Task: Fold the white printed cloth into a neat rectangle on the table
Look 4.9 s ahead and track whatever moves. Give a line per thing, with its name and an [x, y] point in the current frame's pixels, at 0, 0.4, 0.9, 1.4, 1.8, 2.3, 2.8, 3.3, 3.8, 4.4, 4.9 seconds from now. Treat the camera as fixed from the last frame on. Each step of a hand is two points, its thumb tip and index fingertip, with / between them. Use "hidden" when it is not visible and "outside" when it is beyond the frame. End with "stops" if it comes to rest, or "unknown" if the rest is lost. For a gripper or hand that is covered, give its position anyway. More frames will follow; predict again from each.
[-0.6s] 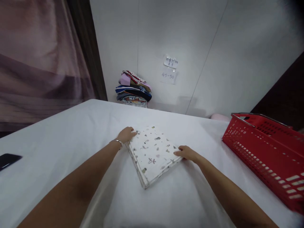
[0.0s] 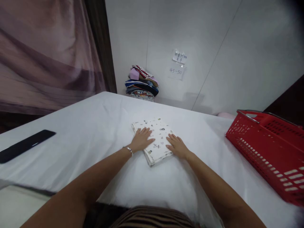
left hand: [153, 140]/[152, 132] [144, 141]/[140, 135] [150, 158]/[146, 162] [152, 160]/[149, 165] [150, 158]/[149, 164] [150, 160]/[149, 164] [145, 147]/[144, 152] [143, 139]/[141, 146] [139, 132]/[138, 139] [143, 127]/[140, 124] [147, 131]/[143, 125]
right hand: [166, 147]/[165, 139] [178, 139]/[179, 135] [163, 153]/[161, 146] [155, 158]/[154, 162] [153, 163]/[151, 165] [155, 160]/[151, 159] [154, 162]/[150, 159] [154, 163]/[150, 159] [154, 163]/[150, 159] [155, 163]/[150, 159] [158, 154]/[155, 151]

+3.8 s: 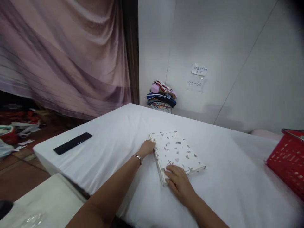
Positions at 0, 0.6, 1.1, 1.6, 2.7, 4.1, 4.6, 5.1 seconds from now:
white printed cloth: [175, 154] [176, 154] [173, 153] [174, 154] [181, 166] [188, 174] [186, 156] [184, 140]
left hand: [155, 143]/[154, 149] [159, 138]/[156, 135] [163, 142]/[160, 136] [161, 141]/[152, 133] [167, 154]/[162, 157] [173, 155]/[173, 158] unknown
right hand: [168, 180]/[164, 174] [169, 180]/[164, 174] [173, 170]/[169, 166] unknown

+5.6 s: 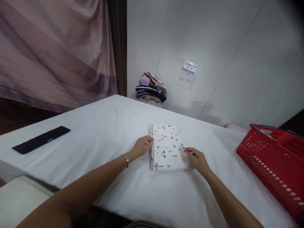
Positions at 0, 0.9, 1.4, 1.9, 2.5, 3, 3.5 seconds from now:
right hand: [187, 153]/[185, 151] [154, 160]/[154, 163] [150, 164]/[152, 163] [146, 171]/[148, 168] [159, 162]/[161, 151] [147, 173]/[149, 154] [168, 134]/[171, 129]

